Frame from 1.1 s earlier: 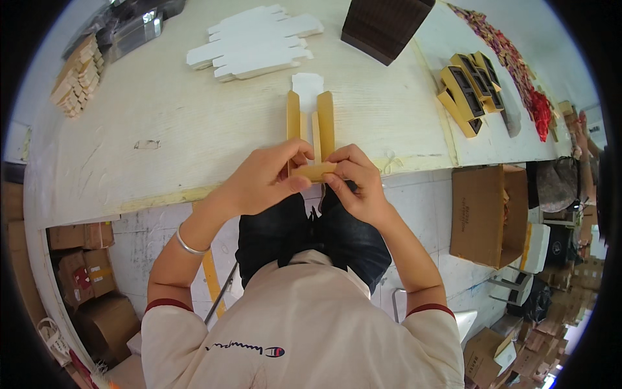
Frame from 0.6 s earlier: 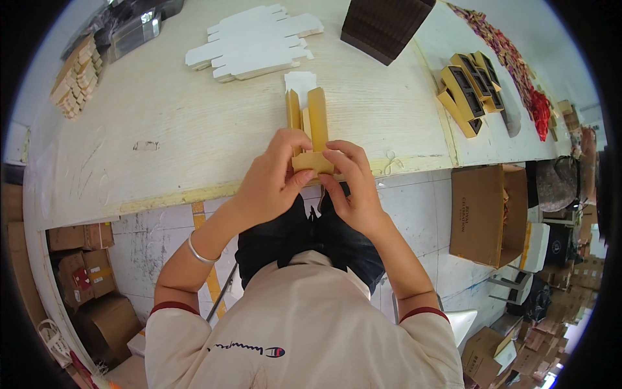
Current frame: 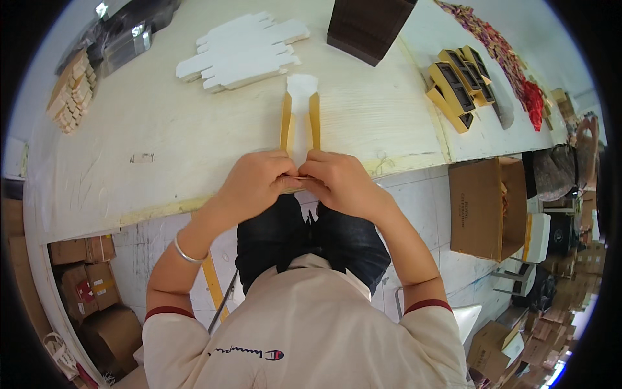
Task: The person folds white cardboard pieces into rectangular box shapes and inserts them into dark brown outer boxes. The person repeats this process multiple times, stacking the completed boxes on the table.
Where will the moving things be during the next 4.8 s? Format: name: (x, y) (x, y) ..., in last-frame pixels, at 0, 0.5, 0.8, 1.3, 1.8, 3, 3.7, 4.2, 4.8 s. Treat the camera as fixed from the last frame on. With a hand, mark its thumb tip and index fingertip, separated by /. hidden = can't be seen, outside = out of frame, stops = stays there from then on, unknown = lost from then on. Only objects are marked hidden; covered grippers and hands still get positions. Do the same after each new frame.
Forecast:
gold and white cardboard box: (300, 136) (281, 140) (290, 144) (291, 133) (286, 137) (286, 131) (271, 141) (270, 144) (274, 146)
dark brown plastic tray insert: hidden hidden hidden hidden hidden hidden outside outside (338, 93)
left hand: (296, 183)/(287, 179) (280, 181)/(285, 164) (281, 191)/(280, 171) (292, 176)/(294, 165) (292, 176)/(290, 172) (284, 172)/(281, 165) (270, 167)/(270, 129) (256, 175)/(246, 121) (259, 174)/(251, 119)
right hand: (313, 186)/(304, 173) (323, 177)/(313, 156) (327, 183)/(314, 164) (312, 175)/(310, 168) (325, 189)/(308, 167) (305, 174)/(298, 166) (311, 147)/(318, 141) (396, 8)/(403, 2) (380, 62)/(369, 68)

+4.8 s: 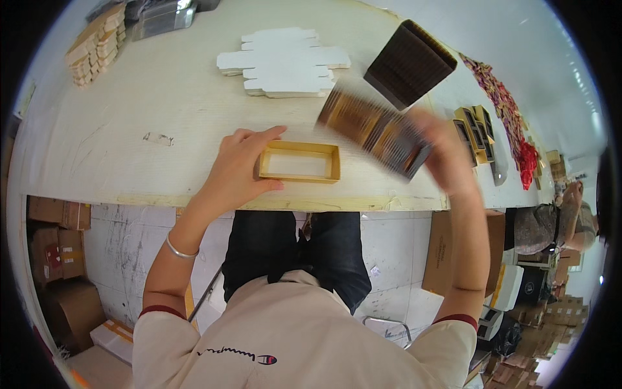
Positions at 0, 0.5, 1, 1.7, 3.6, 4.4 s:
gold and white cardboard box: (299, 162) (318, 159) (320, 160) (312, 157) (295, 167) (289, 193)
dark brown plastic tray insert: (374, 130) (322, 154) (323, 156) (314, 155) (296, 165) (289, 191)
left hand: (276, 186)/(284, 131) (284, 178)/(307, 132) (307, 192)/(327, 136) (304, 194)/(327, 142) (283, 190)/(306, 170) (282, 212)/(296, 191)
right hand: (419, 115)/(404, 115) (335, 177)/(342, 138) (339, 194)/(333, 177) (335, 193)/(328, 173) (322, 188)/(316, 176) (309, 213)/(318, 178)

